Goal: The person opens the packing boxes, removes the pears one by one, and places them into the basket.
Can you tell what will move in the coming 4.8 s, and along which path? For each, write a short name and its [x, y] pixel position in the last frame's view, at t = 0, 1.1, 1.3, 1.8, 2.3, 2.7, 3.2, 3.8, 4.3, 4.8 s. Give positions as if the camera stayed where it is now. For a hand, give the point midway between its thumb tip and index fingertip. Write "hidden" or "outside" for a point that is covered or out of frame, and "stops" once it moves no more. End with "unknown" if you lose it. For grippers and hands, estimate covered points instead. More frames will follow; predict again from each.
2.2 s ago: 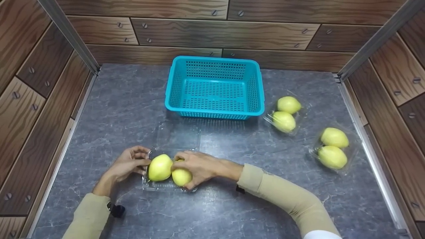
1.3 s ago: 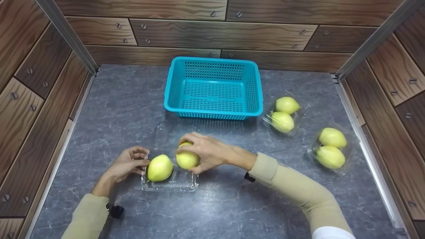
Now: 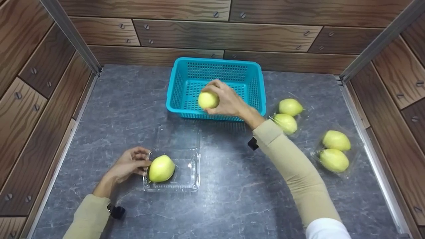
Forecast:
right hand: [210, 105] [211, 106] [211, 105] [207, 100] [205, 106] [197, 122] [188, 150] [179, 166] [173, 171] [170, 172]

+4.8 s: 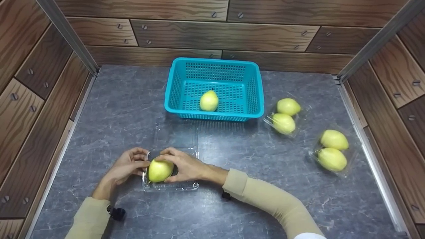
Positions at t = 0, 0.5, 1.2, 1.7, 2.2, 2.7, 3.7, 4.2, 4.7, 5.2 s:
yellow pear: [161, 169] [160, 170] [163, 171] [170, 165] [177, 153] [182, 140] [187, 106] [197, 97] [195, 100] [190, 102]
right hand: [169, 173] [166, 174] [169, 174] [176, 168] [184, 157] [188, 144] [192, 111] [201, 102] [199, 104] [195, 105]

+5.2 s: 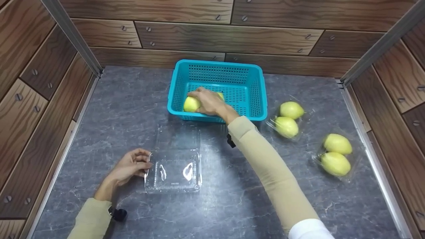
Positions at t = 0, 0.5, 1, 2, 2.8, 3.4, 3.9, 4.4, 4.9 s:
open clear plastic clamshell box: [175, 159] [175, 159] [175, 159] [175, 159] [175, 159] [173, 160] [172, 158] [169, 156] [165, 155]
left hand: [161, 164] [161, 163] [161, 164] [160, 163] [159, 164] [158, 163] [153, 157] [163, 160] [168, 167]
right hand: [198, 107] [200, 109] [203, 107] [199, 138] [197, 172] [199, 180] [200, 181] [198, 179] [193, 178]

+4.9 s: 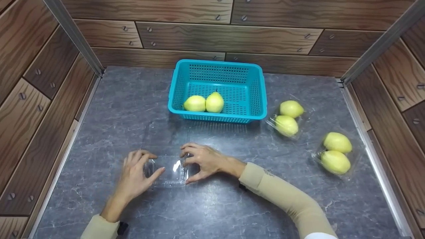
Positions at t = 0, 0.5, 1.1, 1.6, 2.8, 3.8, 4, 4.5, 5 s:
open clear plastic clamshell box: [165, 153] [157, 151] [152, 149] [151, 146] [148, 140] [150, 133] [149, 132] [147, 127] [145, 123]
left hand: [169, 166] [173, 174] [171, 181] [170, 180] [164, 171] [160, 162] [160, 160] [159, 155] [157, 149]
right hand: [194, 176] [187, 174] [181, 172] [180, 169] [205, 160] [253, 147] [262, 142] [282, 131] [286, 131]

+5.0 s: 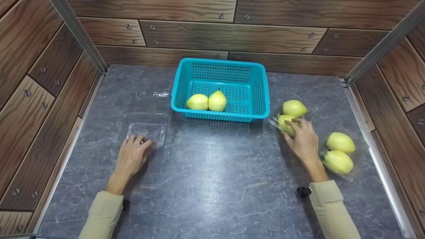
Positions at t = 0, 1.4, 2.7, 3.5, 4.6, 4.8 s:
open clear plastic clamshell box: [148, 121] [142, 104] [141, 94] stops
left hand: [160, 147] [156, 126] [152, 117] [177, 118] [201, 119] [202, 118]

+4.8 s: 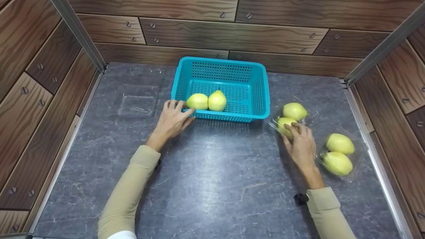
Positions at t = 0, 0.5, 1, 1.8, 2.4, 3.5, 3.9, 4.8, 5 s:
closed clear box with two pears: [291, 119] [291, 123] [290, 127] [287, 132] [283, 136] [270, 145] [264, 149] [251, 154] [248, 155]
right hand: [288, 133] [287, 137] [285, 141] [281, 147] [278, 151] [263, 162] [256, 165] [241, 172] [238, 173]

